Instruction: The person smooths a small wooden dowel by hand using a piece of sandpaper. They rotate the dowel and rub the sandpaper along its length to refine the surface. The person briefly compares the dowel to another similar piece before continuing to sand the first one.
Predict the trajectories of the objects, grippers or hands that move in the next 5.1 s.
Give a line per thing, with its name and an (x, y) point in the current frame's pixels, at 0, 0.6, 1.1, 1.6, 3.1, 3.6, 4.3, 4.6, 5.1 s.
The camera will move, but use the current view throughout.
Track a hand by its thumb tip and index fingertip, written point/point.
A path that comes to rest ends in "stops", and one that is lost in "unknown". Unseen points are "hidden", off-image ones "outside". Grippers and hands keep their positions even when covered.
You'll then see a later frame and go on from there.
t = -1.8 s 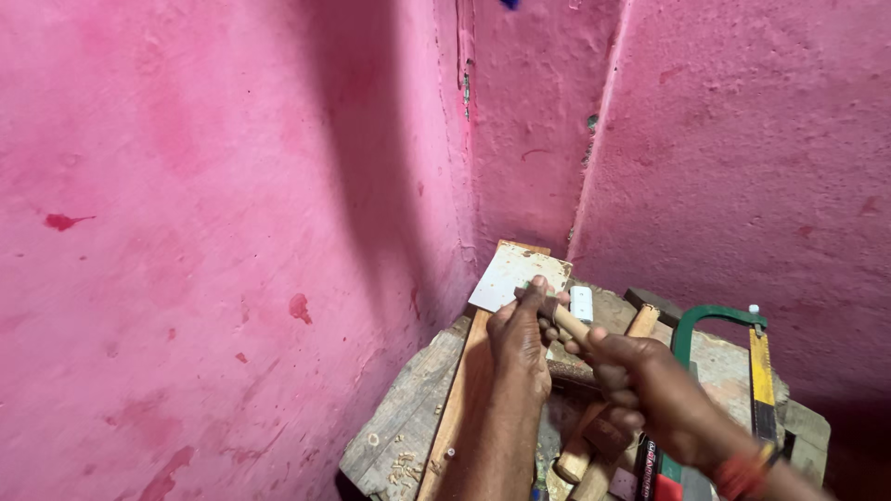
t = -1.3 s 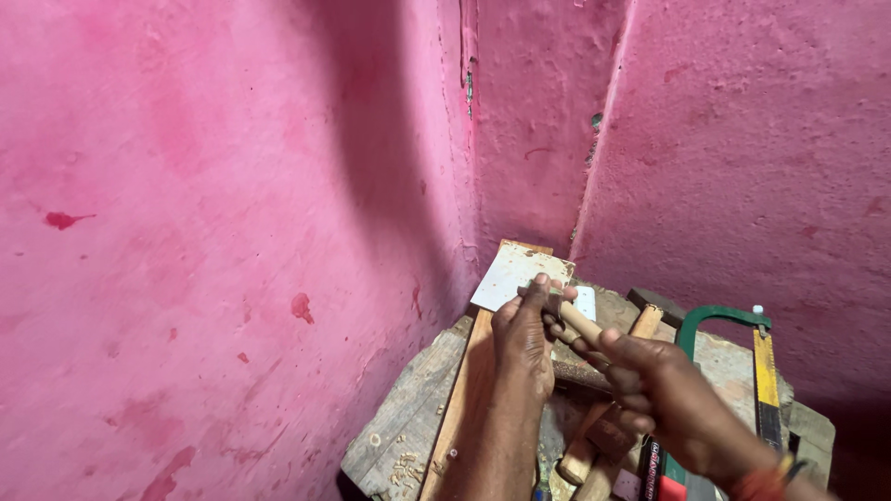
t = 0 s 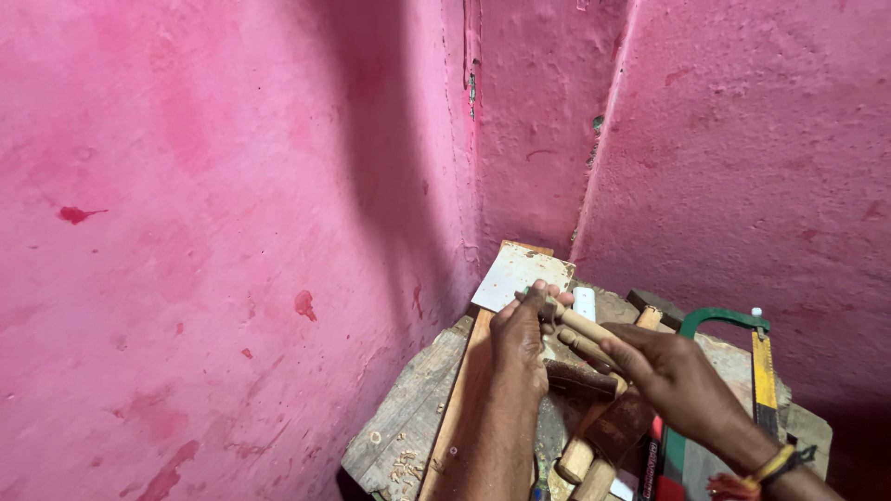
light wooden dowel with a knob tip: (585, 326) (585, 323) (584, 326) (586, 328) (591, 335) (591, 331) (599, 326) (603, 317) (606, 326)
small folded piece of brown sandpaper: (546, 306) (553, 305) (556, 309) (559, 311) (569, 322) (576, 323) (585, 319) (585, 308) (584, 309)
left hand: (544, 277)/(554, 288) (548, 282)/(560, 296) (553, 283)/(564, 292) (557, 287)/(570, 294) (573, 300)/(588, 316) (581, 299)/(590, 313) (592, 297)/(596, 312) (587, 290)/(597, 313) (594, 288)/(607, 304)
right hand: (604, 346)/(603, 337) (606, 342)/(603, 348) (601, 349)/(599, 324) (597, 340)/(592, 359) (600, 352)/(603, 361) (600, 337)/(610, 374) (609, 332)/(624, 383) (620, 310)/(622, 358) (628, 327)/(608, 353)

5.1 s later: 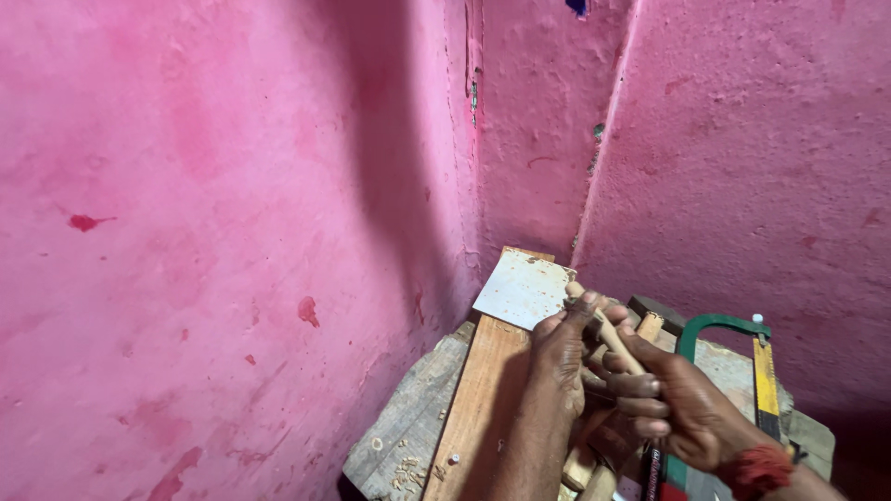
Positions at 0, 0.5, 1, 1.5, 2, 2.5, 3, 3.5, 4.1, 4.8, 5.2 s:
light wooden dowel with a knob tip: (608, 331) (603, 329) (601, 337) (595, 343) (586, 339) (581, 342) (584, 342) (579, 344) (582, 342) (597, 339) (585, 342)
small folded piece of brown sandpaper: (586, 315) (577, 305) (570, 310) (562, 314) (557, 316) (555, 317) (555, 319) (550, 322) (550, 317) (555, 308) (556, 316)
left hand: (596, 293)/(609, 309) (580, 286)/(593, 300) (566, 291)/(585, 302) (558, 289)/(572, 297) (551, 288)/(565, 300) (552, 298)/(562, 307) (553, 295)/(561, 304) (548, 298)/(557, 306) (545, 300)/(557, 309) (549, 285)/(559, 288) (549, 295)/(567, 305)
right hand: (630, 332)/(610, 358) (625, 330)/(608, 372) (617, 337)/(610, 370) (615, 337)/(614, 367) (601, 342)/(608, 379) (594, 356)/(615, 399) (592, 364)/(608, 394) (593, 369)/(609, 394) (587, 359)/(604, 395) (625, 343)/(632, 382) (598, 364)/(610, 396)

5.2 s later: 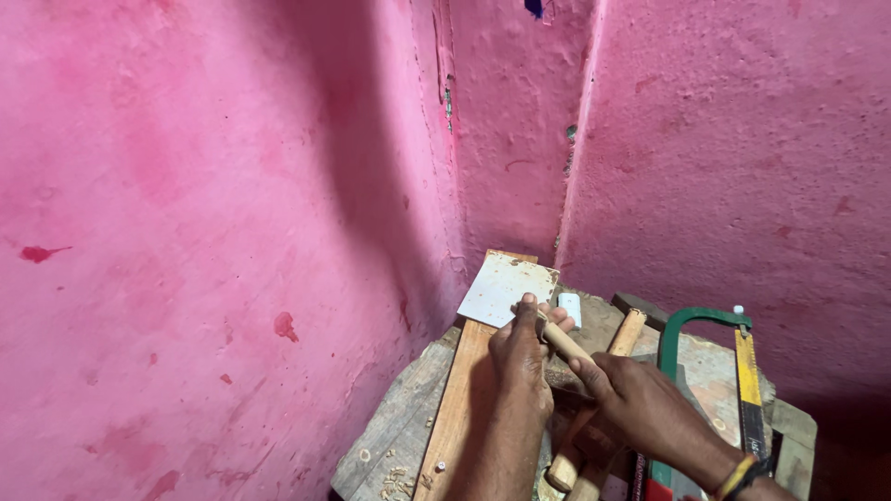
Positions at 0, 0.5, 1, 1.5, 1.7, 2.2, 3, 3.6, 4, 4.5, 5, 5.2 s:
light wooden dowel with a knob tip: (564, 342) (575, 316) (588, 303) (571, 317) (574, 314) (572, 320) (564, 335) (562, 339) (575, 314) (574, 320) (568, 325) (569, 324)
small folded piece of brown sandpaper: (535, 319) (553, 316) (569, 296) (556, 317) (558, 315) (557, 316) (545, 327) (541, 328) (547, 300) (541, 299) (538, 306) (532, 297)
left hand: (526, 298)/(546, 307) (546, 287)/(562, 302) (564, 290)/(578, 293) (563, 293)/(565, 305) (562, 294)/(565, 300) (564, 296)/(571, 310) (545, 302)/(553, 309) (538, 305)/(546, 312) (551, 280)/(559, 284) (539, 281)/(552, 282) (536, 286)/(548, 290) (533, 280)/(549, 282)
right hand: (577, 364)/(592, 396) (590, 341)/(590, 316) (609, 318)/(606, 335) (587, 344)/(592, 333) (594, 339)/(604, 335) (593, 331)/(584, 352) (579, 349)/(585, 362) (575, 352)/(582, 369) (606, 322)/(592, 357) (598, 326)/(587, 360) (592, 330)/(585, 372) (604, 332)/(593, 365)

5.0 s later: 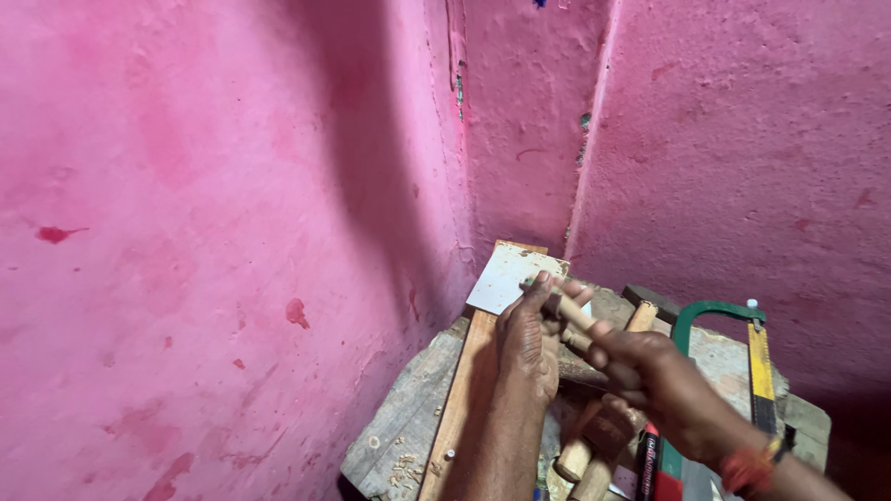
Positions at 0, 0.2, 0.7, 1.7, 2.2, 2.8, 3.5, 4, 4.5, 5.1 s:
light wooden dowel with a knob tip: (578, 316) (579, 315) (582, 316) (587, 319) (572, 330) (570, 329) (560, 329) (605, 309) (595, 308) (594, 310)
small folded piece of brown sandpaper: (547, 296) (542, 287) (542, 286) (548, 295) (544, 310) (541, 311) (527, 312) (545, 299) (567, 301) (577, 294)
left hand: (546, 277)/(558, 281) (544, 270)/(559, 272) (536, 264)/(555, 267) (553, 275)/(561, 276) (543, 290)/(551, 298) (538, 288)/(548, 297) (518, 288)/(532, 296) (516, 274)/(544, 280) (556, 273)/(583, 299) (575, 279)/(585, 302)
right hand: (603, 321)/(594, 364) (614, 324)/(603, 357) (599, 333)/(588, 369) (618, 321)/(596, 342) (593, 345)/(598, 370) (584, 349)/(585, 350) (583, 346)/(575, 371) (635, 312)/(610, 338) (618, 309)/(590, 342) (604, 326)/(598, 343)

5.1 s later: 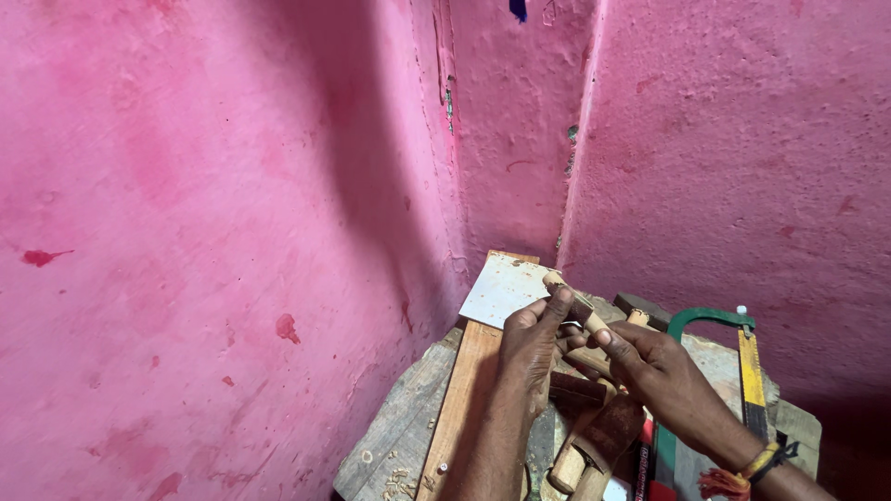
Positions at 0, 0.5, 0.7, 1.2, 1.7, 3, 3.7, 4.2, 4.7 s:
light wooden dowel with a knob tip: (589, 319) (582, 321) (583, 320) (584, 323) (584, 322) (584, 319) (584, 328) (586, 327) (571, 331)
small folded piece of brown sandpaper: (571, 303) (561, 314) (560, 311) (559, 308) (557, 306) (553, 299) (552, 304) (546, 299) (534, 314)
left hand: (568, 288)/(580, 312) (567, 291)/(576, 305) (564, 291)/(568, 289) (562, 290)/(571, 294) (559, 291)/(565, 285) (552, 283)/(557, 286) (551, 283)/(554, 287) (542, 280)/(549, 277) (527, 292)/(535, 297)
right hand: (599, 335)/(594, 352) (594, 337)/(593, 340) (595, 341)/(593, 329) (608, 326)/(588, 358) (606, 331)/(587, 354) (612, 329)/(586, 354) (614, 335)/(581, 355) (607, 338)/(579, 364) (596, 343)/(588, 373)

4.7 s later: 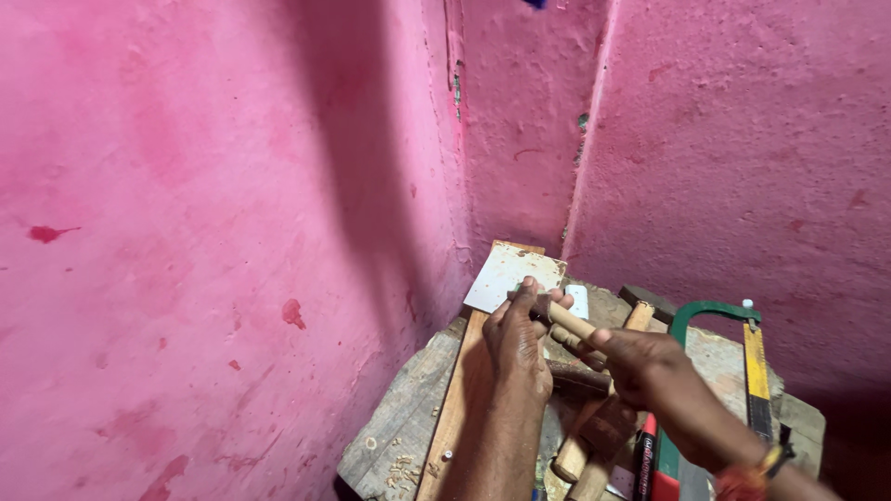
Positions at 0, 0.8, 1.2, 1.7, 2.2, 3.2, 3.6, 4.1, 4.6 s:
light wooden dowel with a knob tip: (574, 323) (571, 322) (596, 308) (598, 303) (604, 300) (625, 286) (645, 297) (659, 281) (637, 285)
small folded piece of brown sandpaper: (536, 305) (530, 300) (533, 303) (550, 316) (559, 318) (598, 320) (595, 320) (592, 319) (588, 329)
left hand: (529, 283)/(538, 288) (521, 277)/(528, 280) (507, 281)/(529, 278) (521, 298)/(556, 292) (549, 296)/(550, 296) (588, 311)/(602, 309) (587, 320)/(581, 309) (596, 320)/(576, 309) (588, 316)/(580, 317)
right hand: (599, 335)/(589, 365) (605, 326)/(581, 358) (634, 316)/(604, 345) (629, 308)/(600, 343) (628, 307)/(607, 344) (642, 314)/(627, 322) (650, 312)/(640, 318) (617, 319)/(635, 329) (610, 333)/(632, 339)

